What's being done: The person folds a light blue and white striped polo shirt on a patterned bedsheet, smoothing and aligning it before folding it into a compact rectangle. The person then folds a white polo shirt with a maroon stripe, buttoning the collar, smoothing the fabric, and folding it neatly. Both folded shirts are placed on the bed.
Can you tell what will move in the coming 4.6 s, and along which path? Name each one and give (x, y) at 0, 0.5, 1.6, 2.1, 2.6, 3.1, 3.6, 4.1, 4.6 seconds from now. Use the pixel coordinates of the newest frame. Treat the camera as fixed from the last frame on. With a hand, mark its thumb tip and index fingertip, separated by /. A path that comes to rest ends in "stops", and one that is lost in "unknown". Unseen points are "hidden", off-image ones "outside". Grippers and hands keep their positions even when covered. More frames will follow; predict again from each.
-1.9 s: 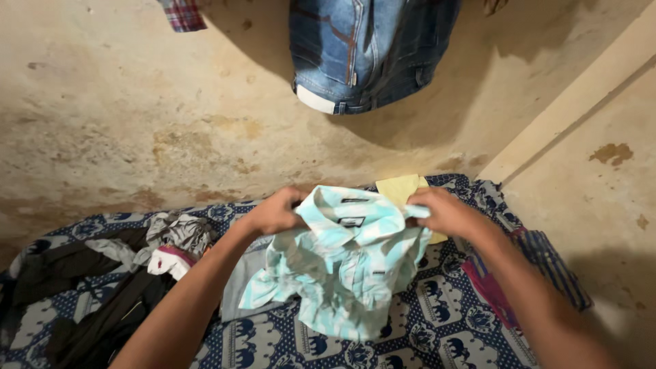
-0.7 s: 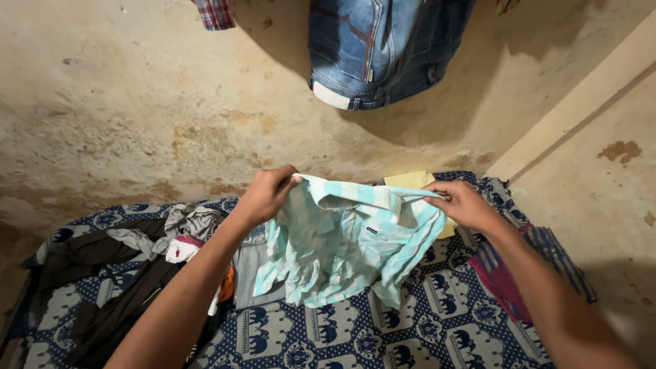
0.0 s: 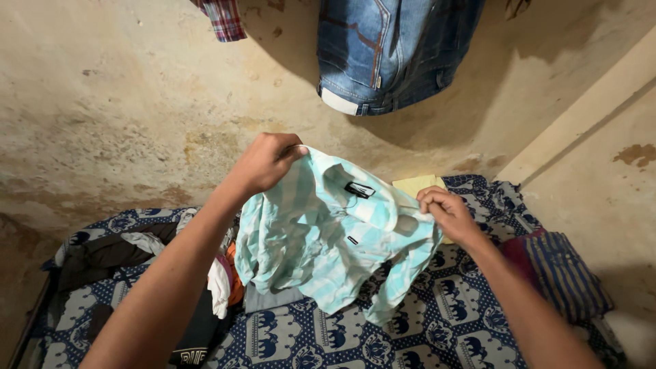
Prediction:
light blue and white striped shirt: (333, 234) (322, 227) (335, 227) (346, 234) (372, 213) (374, 187) (367, 150) (376, 271) (386, 342)
left hand: (306, 151)/(298, 153) (302, 155)/(296, 155) (299, 161)/(293, 163) (283, 186)/(288, 184) (280, 159)/(281, 156) (283, 134)/(281, 134) (275, 108)/(276, 108) (293, 311)/(292, 307) outside
right hand: (422, 205)/(421, 211) (411, 204)/(413, 200) (422, 194)/(425, 193) (452, 191)/(454, 185) (495, 171)/(490, 168) (499, 147)/(501, 148) (510, 119)/(508, 116) (497, 282)/(493, 273) outside

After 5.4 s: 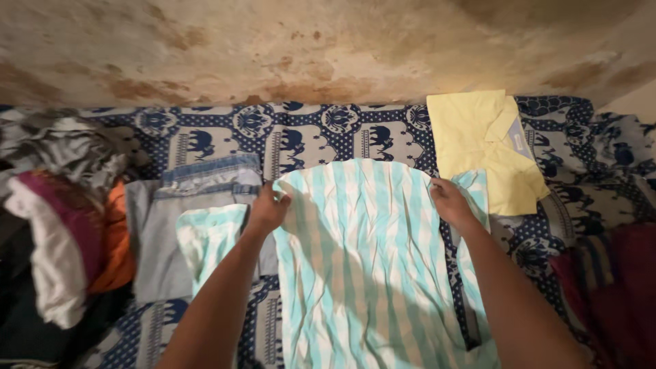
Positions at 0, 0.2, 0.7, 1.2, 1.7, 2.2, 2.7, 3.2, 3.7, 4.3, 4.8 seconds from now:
light blue and white striped shirt: (367, 277) (360, 272) (370, 259) (367, 264) (370, 290) (380, 318) (388, 343) (392, 340) (384, 273) (381, 276) (386, 306)
left hand: (290, 195)/(271, 181) (288, 190)/(272, 181) (283, 188)/(272, 177) (312, 295)/(296, 270) outside/(261, 362) outside outside outside (330, 194)/(327, 169) (280, 198)/(278, 187) (239, 364)/(204, 349)
right hand: (432, 191)/(433, 181) (426, 188)/(431, 179) (455, 173)/(453, 158) (418, 247)/(427, 225) (471, 350)/(480, 319) outside outside outside (431, 180)/(428, 167) (443, 182)/(452, 177) (358, 286)/(356, 273)

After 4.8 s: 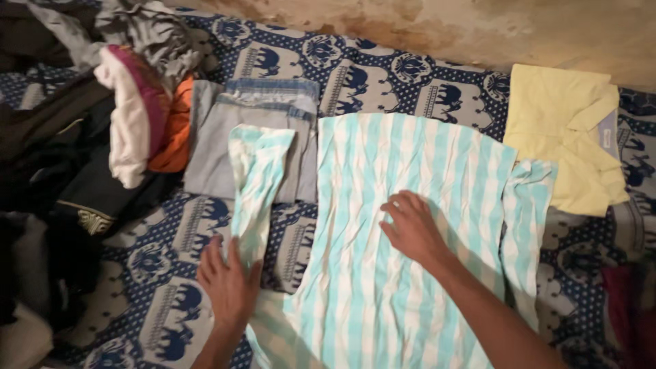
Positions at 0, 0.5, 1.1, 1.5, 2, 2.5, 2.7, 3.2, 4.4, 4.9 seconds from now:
light blue and white striped shirt: (405, 256) (399, 264) (406, 233) (412, 236) (415, 247) (409, 268) (416, 278) (431, 279) (418, 244) (413, 228)
left hand: (259, 264)/(233, 240) (240, 316)/(217, 308) (261, 287)/(243, 264) (321, 331)/(311, 309) (420, 339)/(417, 329) outside outside outside (356, 346)/(349, 337) (352, 341)/(350, 335)
right hand: (385, 224)/(386, 211) (357, 232)/(350, 225) (326, 134)/(327, 110) (350, 136)/(352, 117) (344, 175)/(350, 154) (399, 203)/(413, 191) (509, 212)/(515, 199) (628, 267)/(653, 263) (373, 146)/(375, 125) (399, 140)/(405, 127)

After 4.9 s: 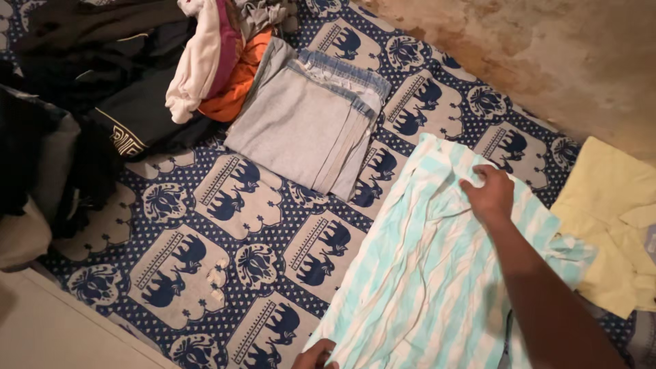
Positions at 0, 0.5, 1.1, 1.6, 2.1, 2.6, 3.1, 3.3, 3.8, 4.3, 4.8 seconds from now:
light blue and white striped shirt: (441, 272) (446, 268) (456, 263) (455, 255) (444, 257) (451, 257) (434, 278) (437, 286) (443, 334) (444, 330) (469, 301)
left hand: (338, 361)/(337, 352) (396, 344)/(402, 323) (399, 347)/(397, 334) (347, 313)/(329, 295) (339, 304)/(333, 295) (366, 332)/(361, 294) (343, 364)/(338, 337) outside/(312, 362) (294, 358)/(296, 347) (472, 312)/(470, 288) (548, 258)/(552, 238)
right hand: (466, 179)/(477, 168) (436, 158)/(443, 153) (446, 135)/(451, 119) (433, 160)/(406, 149) (423, 145)/(419, 140) (400, 200)/(405, 158) (420, 226)/(428, 199) (385, 307)/(396, 270) (425, 300)/(449, 275) outside (542, 358)/(598, 354)

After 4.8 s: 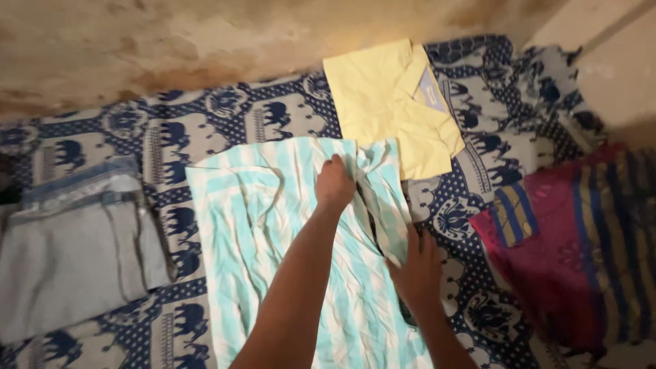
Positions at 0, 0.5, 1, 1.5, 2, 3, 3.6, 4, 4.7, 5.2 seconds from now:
light blue and white striped shirt: (313, 266) (317, 277) (300, 284) (295, 291) (298, 289) (290, 303) (284, 334) (282, 331) (296, 323) (303, 277)
left hand: (347, 178)/(338, 162) (348, 162)/(339, 149) (314, 154)/(311, 146) (316, 151)/(304, 142) (293, 149)/(292, 139) (289, 295)/(289, 260) (101, 351)/(120, 318) (153, 337)/(151, 320) (249, 202)/(244, 188) (320, 161)/(308, 135)
right hand: (388, 260)/(412, 224) (464, 231)/(462, 223) outside outside outside outside outside outside (378, 366)/(383, 360) (386, 350)/(389, 340)

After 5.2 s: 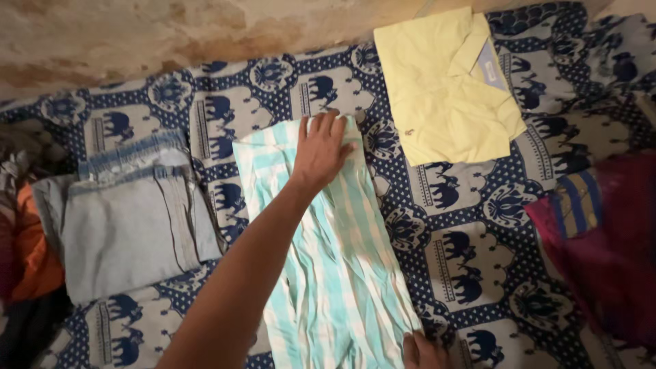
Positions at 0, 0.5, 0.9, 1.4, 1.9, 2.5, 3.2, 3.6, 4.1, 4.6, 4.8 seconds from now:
light blue and white striped shirt: (330, 261) (313, 257) (307, 251) (302, 237) (314, 247) (323, 328) (326, 366) outside (324, 336) (315, 317) (294, 277)
left hand: (354, 146)/(342, 119) (327, 246)/(325, 218) (246, 176)/(216, 158) (254, 179)/(242, 169) (252, 166)/(244, 159) (244, 356)/(246, 346) (263, 341)/(243, 322) (266, 364)/(227, 333) (283, 308)/(253, 277) (261, 260)/(264, 237) (223, 201)/(224, 190)
right hand: (408, 337)/(411, 328) (331, 224)/(338, 218) (333, 163)/(347, 124) (333, 161)/(323, 148) (344, 156)/(345, 146) (400, 309)/(392, 296) (382, 313)/(386, 281) (383, 314)/(383, 287) (335, 280)/(340, 243) (345, 241)/(335, 224) (334, 181)/(328, 163)

